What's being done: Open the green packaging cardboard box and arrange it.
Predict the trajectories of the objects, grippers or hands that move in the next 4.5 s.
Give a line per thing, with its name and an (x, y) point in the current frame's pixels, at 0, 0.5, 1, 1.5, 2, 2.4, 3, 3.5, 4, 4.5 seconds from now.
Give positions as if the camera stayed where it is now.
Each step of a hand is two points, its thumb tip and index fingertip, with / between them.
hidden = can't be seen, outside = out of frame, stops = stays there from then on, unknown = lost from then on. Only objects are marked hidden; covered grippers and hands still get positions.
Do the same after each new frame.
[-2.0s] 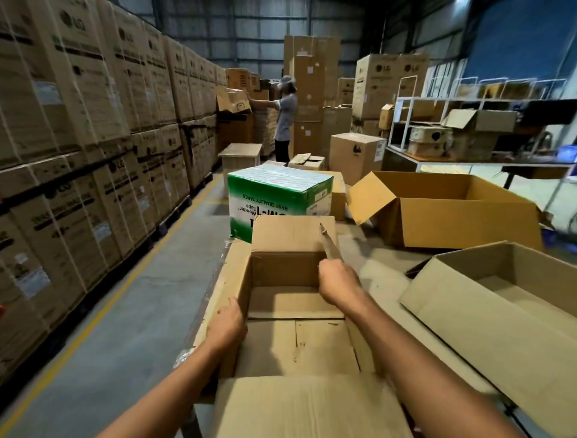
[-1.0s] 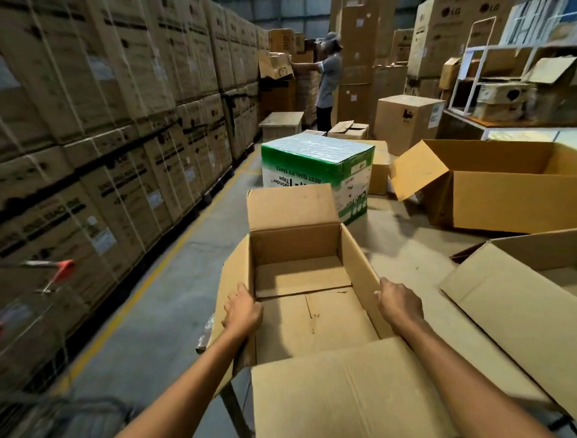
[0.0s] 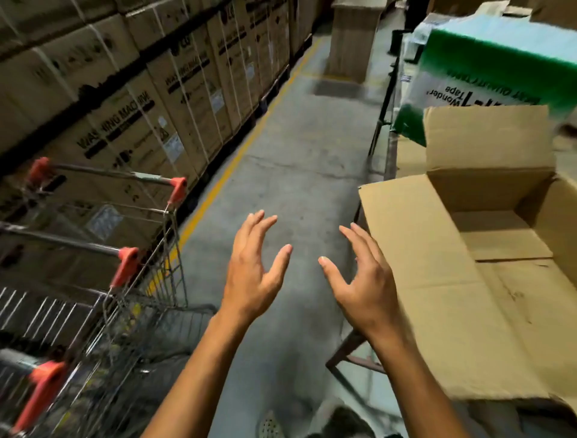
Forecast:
green and white tape carton: (496, 77) (496, 77) (496, 77) (496, 77) (496, 77) (486, 81) (477, 90) (473, 89) (468, 89) (453, 78)
left hand: (289, 245)/(276, 220) (296, 171)/(292, 153) (348, 120)/(349, 108) (375, 71)/(385, 59) (442, 18)/(456, 8) (504, 23)/(518, 17) (507, 25)/(528, 25) (499, 22)/(520, 21) (489, 26)/(497, 25) (437, 31)/(456, 40)
right hand: (323, 258)/(340, 229) (319, 179)/(338, 161) (362, 124)/(381, 120) (381, 78)/(405, 75) (449, 43)/(478, 32) (494, 37)/(519, 39) (530, 44)/(548, 59) (477, 80)/(474, 65) (443, 106)/(435, 109) (413, 131)/(411, 141)

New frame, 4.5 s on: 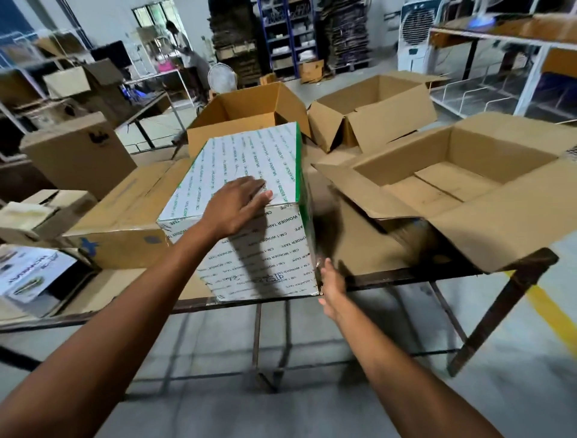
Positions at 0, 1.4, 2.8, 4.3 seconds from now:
green and white tape carton: (248, 217) (264, 212) (249, 216) (270, 209)
left hand: (268, 193)/(264, 186) (160, 201)/(194, 201) (188, 208)/(193, 196) (242, 137)/(236, 144)
right hand: (326, 253)/(315, 264) (268, 117)/(297, 122) (224, 200)/(256, 222) (284, 138)/(290, 133)

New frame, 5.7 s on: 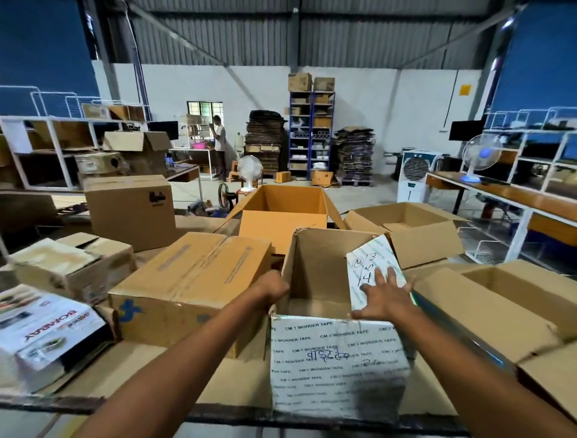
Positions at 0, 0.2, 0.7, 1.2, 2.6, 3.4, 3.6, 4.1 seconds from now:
green and white tape carton: (338, 321) (337, 322) (335, 318) (339, 323) (340, 306) (336, 318) (331, 326) (332, 322)
left hand: (283, 288)/(282, 294) (276, 287)/(276, 291) (273, 276)/(268, 273) (307, 278)/(304, 276) (324, 256)/(330, 258) (314, 264)/(306, 251) (297, 274)/(289, 251) (294, 269)/(283, 254)
right hand: (351, 311)/(361, 285) (349, 321)/(349, 293) (327, 285)/(340, 278) (467, 261)/(461, 260) (397, 287)/(394, 295) (372, 265)/(375, 267) (372, 273)/(372, 262) (375, 272)/(379, 261)

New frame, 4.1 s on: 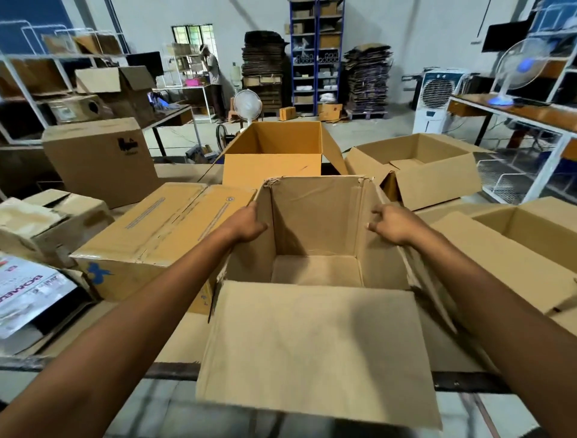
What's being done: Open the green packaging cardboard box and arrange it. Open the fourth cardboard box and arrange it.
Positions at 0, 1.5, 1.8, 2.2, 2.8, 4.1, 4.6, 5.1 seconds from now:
green and white tape carton: (316, 280) (246, 256) stops
orange-brown Flipkart box: (162, 239) (162, 239) (162, 239) (162, 239) (156, 239) (143, 232) (103, 216) (85, 217)
left hand: (268, 225)/(256, 206) outside (24, 310)/(23, 295) (74, 248)/(77, 237) (117, 240)/(115, 231) (83, 232)/(87, 234) (82, 211)/(97, 215) (46, 188)/(64, 185)
right hand: (365, 224)/(371, 210) (48, 344)/(48, 319) (78, 296)/(86, 278) (114, 258)/(129, 247) (187, 245)/(219, 244) (199, 241)/(192, 247) (123, 181)/(117, 181) (55, 161)/(97, 172)

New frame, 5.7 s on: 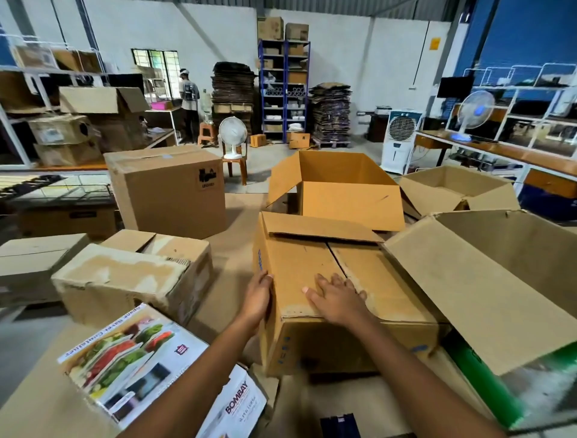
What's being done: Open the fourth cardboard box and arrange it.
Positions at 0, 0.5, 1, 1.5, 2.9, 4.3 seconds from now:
orange-brown Flipkart box: (343, 294) (345, 298) (334, 288) (330, 278) (326, 290) (346, 305)
left hand: (275, 273)/(278, 276) (310, 301)/(301, 283) (301, 236)/(295, 228) (291, 227)/(278, 221) (277, 230)/(268, 235) (232, 233)/(250, 248)
right hand: (305, 286)/(318, 273) (322, 300)/(334, 292) (341, 247)/(349, 235) (362, 232)/(369, 236) (341, 230)/(353, 234) (271, 234)/(259, 235)

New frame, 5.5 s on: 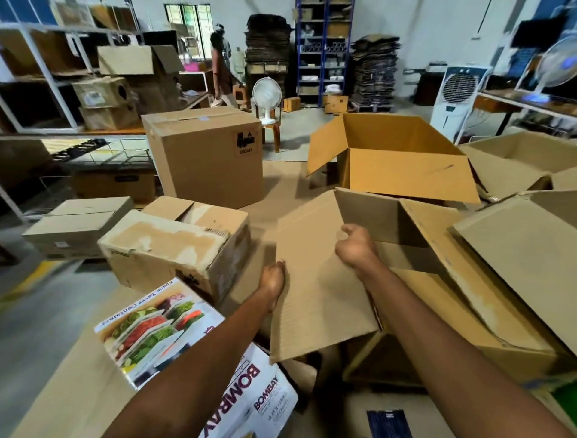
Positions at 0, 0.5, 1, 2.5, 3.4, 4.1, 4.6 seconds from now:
orange-brown Flipkart box: (415, 284) (402, 270) (401, 283) (377, 280) (361, 280) (362, 303) (411, 346)
left hand: (283, 264)/(290, 271) (290, 236)/(291, 249) (297, 302)/(292, 307) (503, 240)/(502, 229) (460, 267)/(432, 240) (347, 284)/(335, 292) (408, 255)/(379, 284)
right hand: (340, 246)/(342, 228) (324, 224)/(316, 217) (315, 262)/(317, 245) (535, 224)/(515, 205) (466, 300)/(462, 303) (403, 289)/(407, 287) (490, 273)/(496, 283)

